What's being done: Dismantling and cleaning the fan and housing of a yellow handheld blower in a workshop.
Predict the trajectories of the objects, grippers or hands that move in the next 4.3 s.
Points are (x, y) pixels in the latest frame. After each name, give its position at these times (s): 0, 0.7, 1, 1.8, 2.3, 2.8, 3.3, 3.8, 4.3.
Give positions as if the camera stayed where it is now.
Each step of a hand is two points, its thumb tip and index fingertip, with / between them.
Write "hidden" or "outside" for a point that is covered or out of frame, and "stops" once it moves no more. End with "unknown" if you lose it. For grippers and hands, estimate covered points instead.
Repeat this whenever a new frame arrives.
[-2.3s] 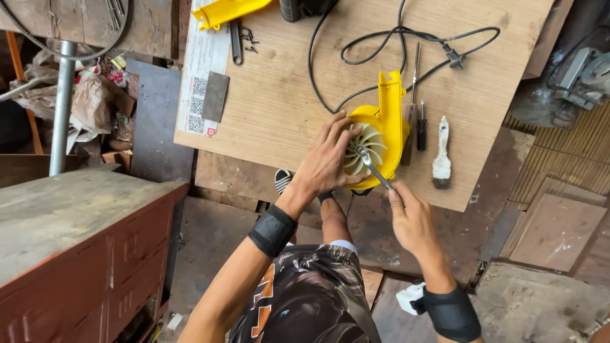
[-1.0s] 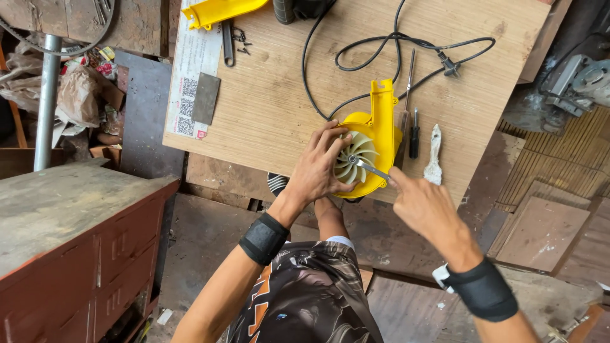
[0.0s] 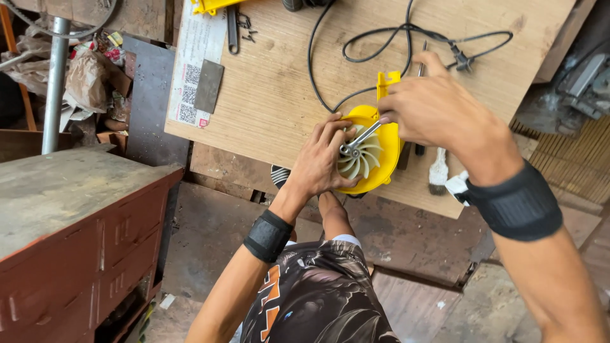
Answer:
silver offset ring wrench: (377, 126) (365, 185) (367, 186) (355, 143) (369, 153) (370, 180) (383, 166) (355, 134) (321, 90)
yellow blower body with white fan: (370, 146) (364, 148) (365, 148) (369, 158) (364, 153) (365, 149) (365, 150) (366, 155) (369, 157)
left hand: (356, 177)/(355, 131) (355, 175)/(347, 121) (352, 178)/(348, 123) (352, 187)/(356, 131) (359, 178)/(353, 128) (355, 178)/(352, 124) (355, 177)/(352, 126) (355, 183)/(351, 130) (360, 181)/(346, 133)
right hand: (400, 117)/(396, 117) (368, 190)/(367, 182) (375, 201)/(372, 193) (345, 113)/(352, 116) (393, 152)/(384, 141) (377, 189)/(377, 184) (416, 174)/(396, 160) (348, 99)/(350, 107) (340, 140)/(353, 142)

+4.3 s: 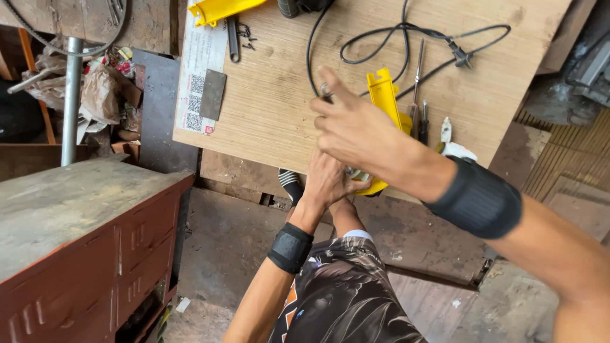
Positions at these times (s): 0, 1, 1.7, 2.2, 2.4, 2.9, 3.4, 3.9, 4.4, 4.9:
silver offset ring wrench: (327, 95) (366, 180) (398, 151) (365, 137) (342, 67) (398, 159) (372, 177) (391, 156) (334, 70) (324, 94)
yellow blower body with white fan: (376, 157) (373, 146) (378, 144) (381, 154) (378, 157) (376, 148) (377, 146) (373, 147) (376, 158) (375, 165)
left hand: (368, 181)/(352, 135) (370, 177)/(347, 123) (366, 181)/(358, 123) (361, 190)/(364, 129) (365, 185)/(359, 125) (377, 180)/(353, 130) (374, 178)/(346, 131) (365, 177)/(349, 130) (368, 186)/(353, 131) (370, 184)/(349, 134)
right hand: (347, 142)/(360, 143) (369, 188)/(371, 188) (419, 146)/(406, 141) (358, 113)/(359, 117) (357, 118)/(360, 116) (410, 166)/(410, 165) (377, 185)/(378, 186) (413, 157)/(401, 153) (345, 127)/(346, 125) (359, 136)/(361, 134)

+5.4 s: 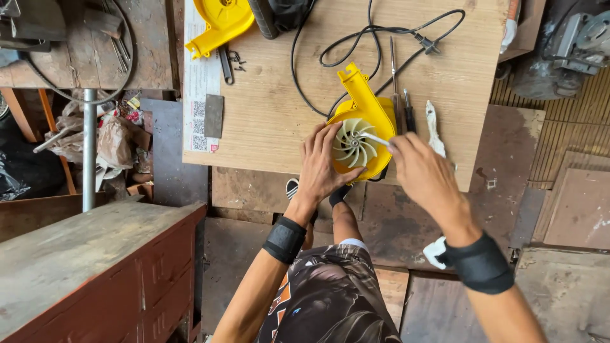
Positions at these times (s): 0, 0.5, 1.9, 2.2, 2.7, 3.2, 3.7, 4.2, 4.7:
silver offset ring wrench: (383, 142) (375, 162) (363, 117) (306, 84) (358, 124) (382, 159) (375, 159) (382, 120) (352, 117)
right hand: (390, 151)/(393, 148) (381, 166)/(382, 165) (369, 104)/(363, 100) (333, 117)/(337, 110) (366, 108)/(364, 110) (393, 163)/(393, 161) (382, 163)/(382, 162) (396, 110)/(389, 109) (334, 98)/(336, 95)

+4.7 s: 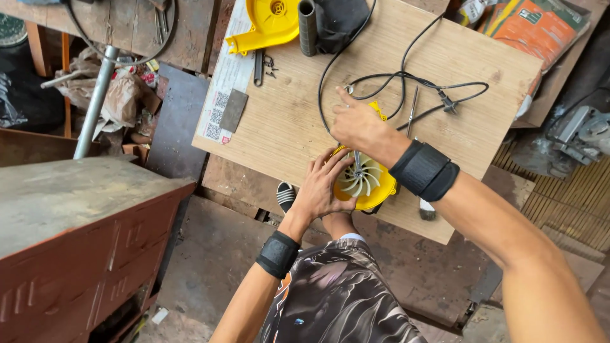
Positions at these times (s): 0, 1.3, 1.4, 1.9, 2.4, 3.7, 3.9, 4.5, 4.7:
silver offset ring wrench: (357, 155) (379, 197) (377, 195) (365, 193) (376, 167) (379, 190) (372, 197) (385, 179) (380, 164)
right hand: (347, 134)/(350, 131) (385, 203)/(385, 202) (383, 203)/(385, 202) (372, 198)/(372, 198) (395, 165)/(384, 159) (386, 195)/(387, 194) (377, 199)/(379, 199) (395, 186)/(391, 180) (398, 164)/(388, 157)

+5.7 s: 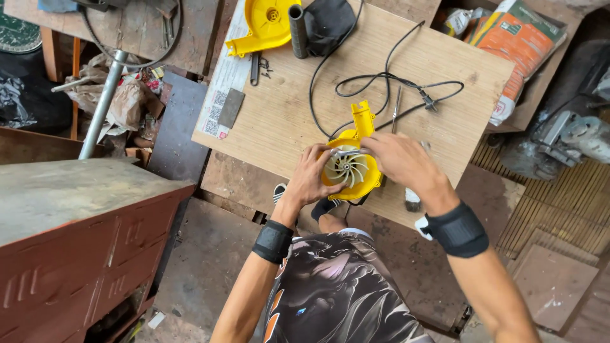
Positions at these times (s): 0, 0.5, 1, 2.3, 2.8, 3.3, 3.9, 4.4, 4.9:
silver offset ring wrench: (361, 152) (370, 184) (362, 183) (360, 149) (373, 168) (378, 169) (372, 171) (373, 179) (370, 184)
yellow blower body with white fan: (353, 161) (360, 162) (354, 163) (363, 171) (359, 170) (355, 167) (350, 171) stops
small metal nut: (345, 165) (345, 165) (345, 165) hidden (352, 172) (353, 169) (344, 158) (298, 124) (278, 98)
left hand: (344, 186)/(337, 150) (344, 184)/(340, 152) (336, 167)/(337, 155) (347, 179)/(344, 162) (352, 182)/(347, 170) (349, 178)/(342, 168) (338, 176)/(336, 165) (299, 127)/(297, 122) (283, 92)/(282, 88)
right hand: (369, 155)/(364, 149) (373, 190)/(375, 184) (364, 189)/(366, 186) (376, 159)/(367, 152) (389, 186)/(389, 175) (392, 191)/(393, 181) (372, 192)/(378, 183) (365, 196)/(372, 190) (363, 186)/(373, 180)

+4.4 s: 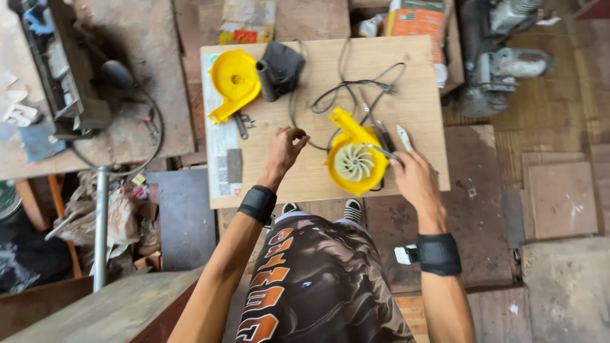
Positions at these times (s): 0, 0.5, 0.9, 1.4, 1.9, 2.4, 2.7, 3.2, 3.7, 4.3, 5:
silver offset ring wrench: (387, 153) (392, 162) (362, 147) (304, 146) (294, 152) (286, 150) stops
yellow blower body with white fan: (356, 157) (356, 157) (356, 157) (356, 157) (356, 157) (356, 157) (376, 159) (373, 155) (371, 151) (370, 160) (364, 164)
small metal nut: (307, 137) (278, 127) (269, 117) (271, 115) (271, 115) hidden hidden hidden hidden hidden hidden
left hand: (309, 140)/(305, 137) (280, 121)/(277, 119) (273, 123)/(268, 115) (248, 149)/(243, 150) (296, 176)/(291, 173) (308, 157)/(305, 153) (364, 158)/(367, 149) (369, 160)/(372, 156) (361, 163)/(367, 155) (361, 177)/(355, 153) (346, 172)/(352, 155)
right hand: (394, 162)/(396, 155) (390, 152)/(394, 146) (356, 136)/(359, 132) (300, 142)/(306, 142) (289, 150)/(296, 144) (357, 146)/(359, 142) (394, 169)/(393, 160) (387, 163)/(390, 160) (386, 162)/(389, 160) (380, 167)/(386, 152) (373, 176)/(383, 162)

